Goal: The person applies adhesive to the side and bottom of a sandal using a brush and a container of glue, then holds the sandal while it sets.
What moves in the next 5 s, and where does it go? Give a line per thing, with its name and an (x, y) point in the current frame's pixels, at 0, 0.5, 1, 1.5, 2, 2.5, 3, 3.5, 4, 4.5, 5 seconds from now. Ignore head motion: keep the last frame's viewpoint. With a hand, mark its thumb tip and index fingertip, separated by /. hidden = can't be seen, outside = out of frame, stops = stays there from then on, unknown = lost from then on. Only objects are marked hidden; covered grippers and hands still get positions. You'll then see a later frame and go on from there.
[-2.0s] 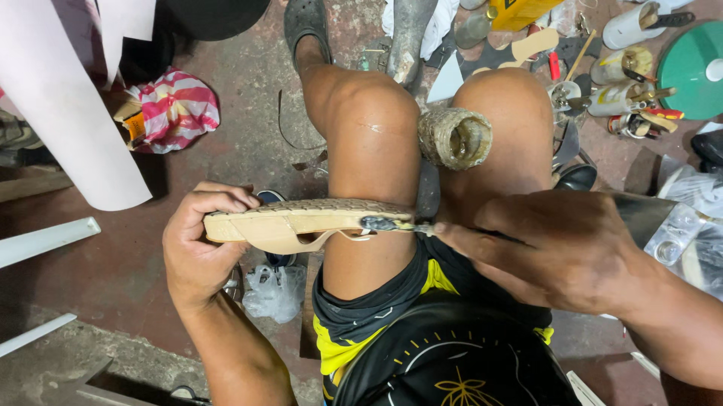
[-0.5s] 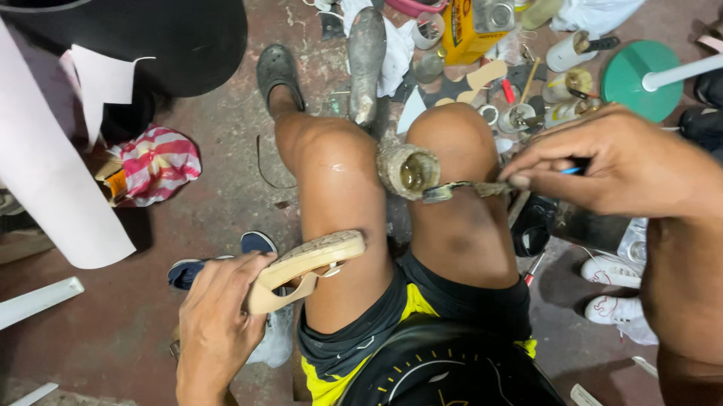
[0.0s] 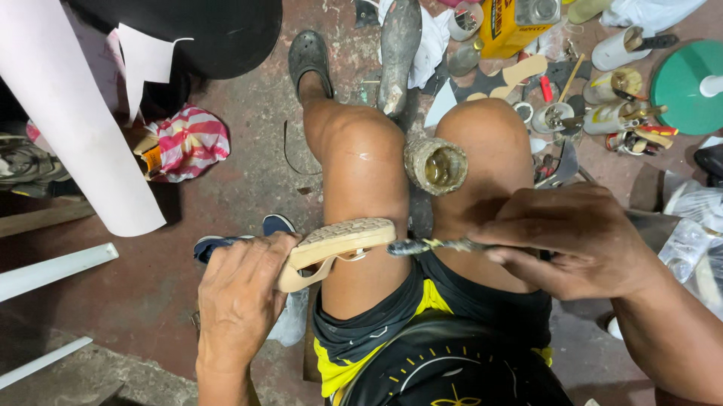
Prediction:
beige buckle sandal: (333, 248) (331, 246) (322, 245) (314, 244) (317, 239) (322, 247) (326, 247) (317, 244) (308, 242) stops
glue-crusted toothbrush: (461, 245) (409, 240) (431, 233) (427, 234) (387, 238) (380, 181) (357, 200) (376, 194) (393, 241) (385, 236) (395, 240)
left hand: (285, 270)/(288, 238) (282, 264)/(287, 233) (294, 255)/(285, 228) (306, 247)/(286, 225) (307, 245)/(288, 222) (293, 256)/(282, 233) (303, 253)/(292, 228) (303, 248)/(286, 224) (309, 249)/(290, 224) (309, 248)/(292, 224) (304, 243)/(294, 218)
right hand: (494, 255)/(489, 234) (435, 251)/(427, 231) (465, 239)/(450, 225) (456, 246)/(448, 228) (425, 251)/(413, 227) (387, 242)/(401, 223) (372, 246)/(382, 234) (391, 234)/(392, 216) (424, 265)/(400, 228) (419, 258)/(390, 235) (426, 264)/(397, 240)

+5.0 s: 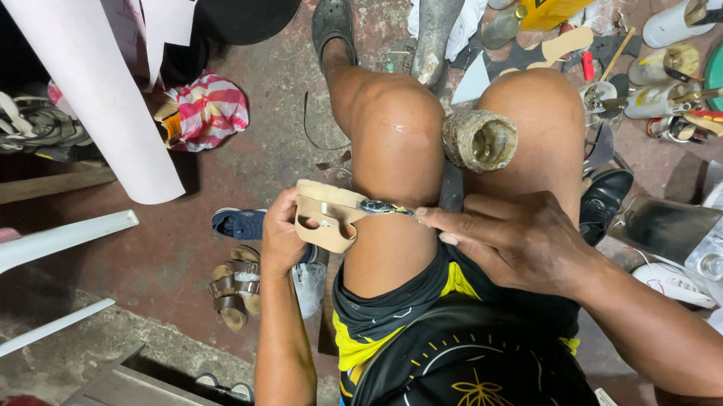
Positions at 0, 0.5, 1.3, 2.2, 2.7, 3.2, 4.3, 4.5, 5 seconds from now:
beige buckle sandal: (329, 212) (241, 234) (294, 201) (330, 187) (331, 188) (334, 188) (335, 186) (339, 189) (329, 188)
glue-crusted toothbrush: (424, 214) (526, 167) (568, 185) (400, 211) (403, 219) (392, 217) (385, 195) (384, 185) (428, 131)
left hand: (323, 216)/(314, 190) (257, 248)/(276, 221) (294, 221)/(321, 188) (334, 208)/(351, 188) (333, 205)/(355, 186) (328, 206)/(355, 185) (333, 207)/(351, 196) (334, 210)/(363, 190) (332, 210)/(359, 187)
right hand: (454, 242)/(427, 214) (563, 211)/(563, 187) (572, 224)/(551, 207) (438, 241)/(409, 218) (442, 251)/(410, 224) (429, 246)/(402, 222) (430, 225)/(402, 203) (418, 210)/(402, 202) (429, 194)/(430, 183)

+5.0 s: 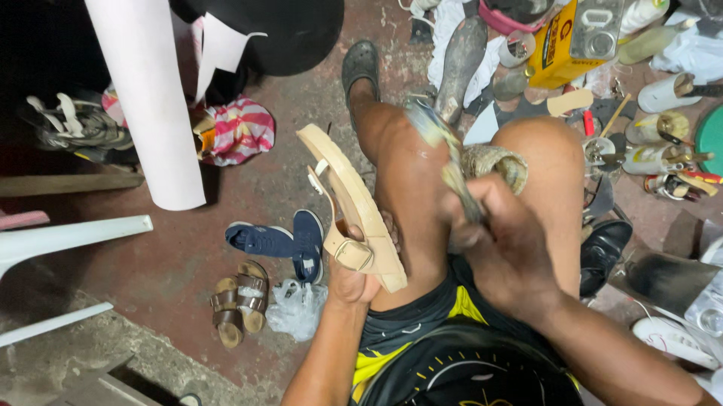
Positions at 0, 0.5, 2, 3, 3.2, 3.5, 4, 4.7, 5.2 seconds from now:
beige buckle sandal: (352, 210) (350, 207) (350, 229) (348, 228) (348, 228) (347, 228) (353, 229) (358, 235) (362, 234)
glue-crusted toothbrush: (451, 166) (463, 226) (383, 161) (403, 176) (403, 182) (403, 182) (414, 178) (408, 161) (399, 144)
left hand: (355, 230)/(379, 212) (367, 257)/(375, 183) (314, 210)/(347, 186) (301, 208)/(343, 188) (303, 208)/(343, 186) (318, 215)/(341, 188) (334, 219)/(348, 191) (346, 232)/(353, 193) (354, 234)/(354, 192)
right hand: (448, 220)/(449, 211) (412, 269)/(429, 229) (361, 214)/(367, 202) (373, 240)/(360, 205) (371, 244)/(363, 213) (378, 243)/(381, 222) (392, 239)/(411, 229) (386, 230)/(410, 217) (385, 220)/(401, 204)

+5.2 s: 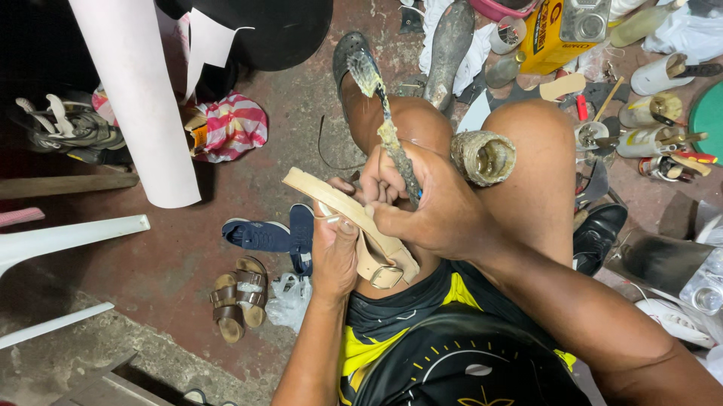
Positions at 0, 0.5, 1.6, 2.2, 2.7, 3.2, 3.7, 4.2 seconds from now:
beige buckle sandal: (354, 224) (339, 229) (410, 235) (402, 237) (368, 226) (371, 222) (366, 222) (367, 240)
glue-crusted toothbrush: (387, 132) (450, 101) (458, 109) (483, 102) (509, 202) (428, 228) (508, 180) (515, 116)
left hand: (345, 225)/(345, 185) (330, 232)/(323, 177) (396, 294)/(347, 208) (386, 285)/(360, 251) (351, 290)/(326, 251) (347, 287)/(329, 247) (340, 284)/(326, 245) (342, 282)/(325, 248)
right hand: (375, 209)/(390, 192) (472, 131)/(457, 159) (458, 161)/(445, 137) (514, 134)/(470, 124) (536, 215)/(534, 189) (466, 240)/(443, 218) (545, 193)/(542, 162) (450, 220)/(502, 184)

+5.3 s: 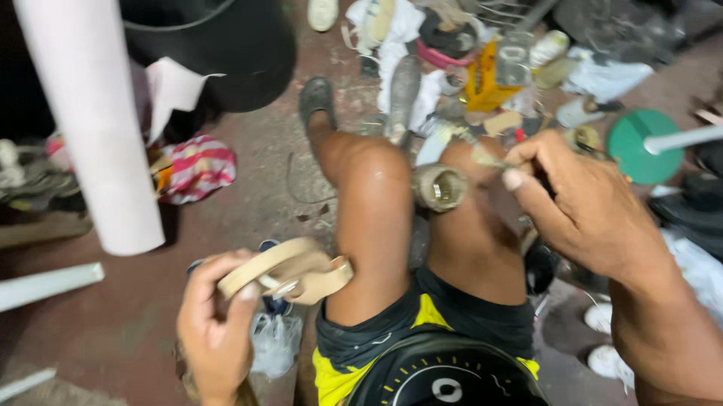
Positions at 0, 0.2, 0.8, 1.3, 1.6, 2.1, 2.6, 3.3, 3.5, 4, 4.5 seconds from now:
beige buckle sandal: (287, 272) (278, 284) (303, 258) (304, 245) (313, 243) (316, 247) (318, 241) (318, 249) (315, 250) (306, 265) (311, 257)
glue-crusted toothbrush: (488, 158) (510, 196) (477, 198) (549, 231) (490, 252) (402, 277) (378, 276) (398, 251) (400, 246) (419, 259) (399, 249)
left hand: (254, 285)/(241, 262) (247, 300)/(226, 275) (294, 289)/(279, 263) (297, 274)/(279, 258) (298, 274)/(275, 265) (321, 279)/(300, 269) (320, 278)/(308, 264) (313, 279)/(296, 269) (311, 280)/(290, 270) (263, 284)/(248, 283) (256, 279)/(245, 264)
right hand: (509, 179)/(516, 161) (526, 219)/(541, 205) (496, 207)/(491, 196) (576, 238)/(560, 222) (505, 265)/(502, 240) (431, 283)/(423, 262) (413, 281)/(398, 263) (433, 257)/(417, 233) (437, 248)/(419, 227) (446, 271)/(436, 242) (430, 261)/(418, 236)

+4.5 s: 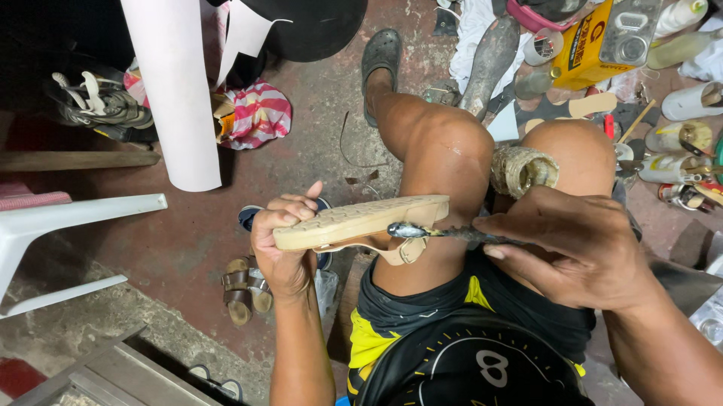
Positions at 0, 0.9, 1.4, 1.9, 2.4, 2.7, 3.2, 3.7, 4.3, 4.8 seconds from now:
beige buckle sandal: (361, 224) (358, 225) (357, 235) (358, 238) (367, 240) (361, 235) (357, 227) (353, 222) (354, 220) (350, 217)
glue-crusted toothbrush: (461, 233) (382, 250) (353, 182) (273, 198) (308, 202) (323, 191) (334, 181) (344, 173) (353, 169) (370, 148)
left hand: (304, 238)/(294, 221) (309, 242)/(301, 221) (335, 240)/(322, 230) (345, 244)/(340, 226) (357, 242)/(343, 226) (346, 237)/(334, 220) (335, 237)/(323, 216) (323, 224)/(310, 208) (314, 222)/(303, 204) (298, 221)/(293, 199)
right hand: (493, 252)/(486, 223) (425, 268)/(400, 236) (382, 227)/(392, 213) (328, 246)/(350, 205) (354, 255)/(374, 218) (362, 248)/(384, 218) (363, 238)/(384, 209) (370, 226)/(389, 202) (377, 221)/(396, 203) (382, 197)/(422, 181)

